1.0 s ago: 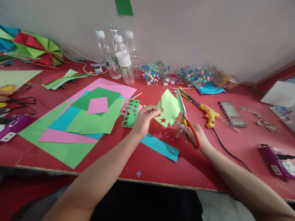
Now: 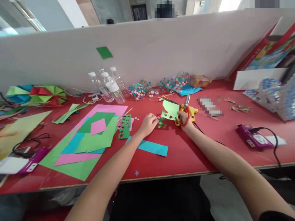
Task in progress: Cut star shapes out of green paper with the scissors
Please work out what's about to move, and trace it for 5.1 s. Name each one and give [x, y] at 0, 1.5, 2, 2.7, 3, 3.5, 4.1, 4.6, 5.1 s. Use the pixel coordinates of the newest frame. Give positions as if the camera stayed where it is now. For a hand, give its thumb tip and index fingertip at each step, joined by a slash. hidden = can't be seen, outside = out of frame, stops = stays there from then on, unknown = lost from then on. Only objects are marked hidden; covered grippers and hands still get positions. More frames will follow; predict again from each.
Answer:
red and yellow handled scissors: [185, 110] [179, 114] [167, 114] [166, 119] [166, 122] [164, 127] [160, 130] stops
light green paper with star cutouts: [170, 110] [162, 114] [148, 113] [141, 114] [136, 112] [131, 111] stops
left hand: [157, 119]/[156, 123] [166, 123]/[166, 124] [153, 118]/[151, 124] [149, 119]/[148, 121] [144, 117]/[144, 119] [141, 116]/[140, 116] [144, 119]/[144, 120] stops
right hand: [176, 110]/[175, 110] [168, 117]/[172, 120] [162, 118]/[168, 122] [166, 124]/[172, 126] [161, 127]/[169, 128] [159, 133]/[169, 134] [154, 135]/[163, 140] stops

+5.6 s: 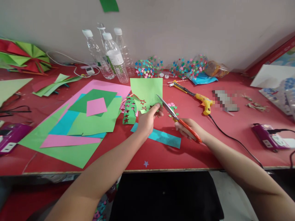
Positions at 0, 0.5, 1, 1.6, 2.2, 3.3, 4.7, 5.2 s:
red and yellow handled scissors: [177, 120] [178, 117] [180, 113] [178, 116] [180, 116] [180, 118] [177, 120] [178, 119]
light green paper with star cutouts: [147, 93] [148, 92] [152, 94] [152, 101] [150, 99] [147, 92] [153, 86] [153, 85]
left hand: [159, 104]/[159, 106] [157, 102]/[156, 102] [154, 101]/[150, 100] [161, 105]/[158, 100] [160, 104]/[157, 101] [155, 100]/[157, 102] [155, 101]/[153, 107] [155, 101]/[153, 109]
right hand: [172, 123]/[179, 131] [173, 121]/[179, 129] [179, 116]/[181, 125] [176, 119]/[177, 129] [175, 120]/[180, 128] [172, 122]/[178, 128] [173, 124]/[178, 131] [174, 124]/[178, 131]

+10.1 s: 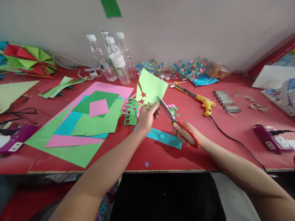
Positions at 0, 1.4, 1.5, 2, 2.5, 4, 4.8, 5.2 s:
light green paper with star cutouts: [151, 90] [161, 90] [162, 92] [163, 94] [165, 97] [166, 97] [163, 92] [162, 90]
left hand: [158, 102]/[159, 109] [154, 100]/[153, 104] [153, 99]/[152, 103] [152, 97]/[148, 104] [154, 98]/[150, 106] [153, 100]/[150, 107] [153, 102]/[153, 106] [156, 103]/[156, 106]

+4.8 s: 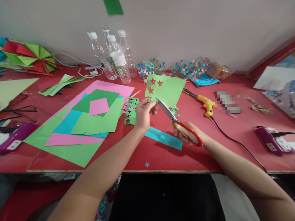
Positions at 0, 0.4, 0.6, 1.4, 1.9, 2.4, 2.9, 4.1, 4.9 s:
light green paper with star cutouts: [165, 91] [164, 90] [164, 90] [164, 91] [167, 99] [163, 104] [165, 106] [164, 107] [162, 107]

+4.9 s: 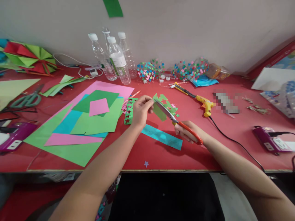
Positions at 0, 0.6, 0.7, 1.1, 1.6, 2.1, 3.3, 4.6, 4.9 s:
light green paper with star cutouts: [161, 107] [166, 102] [167, 102] [166, 103] [168, 101] [169, 101] [161, 106] [156, 105] [158, 107]

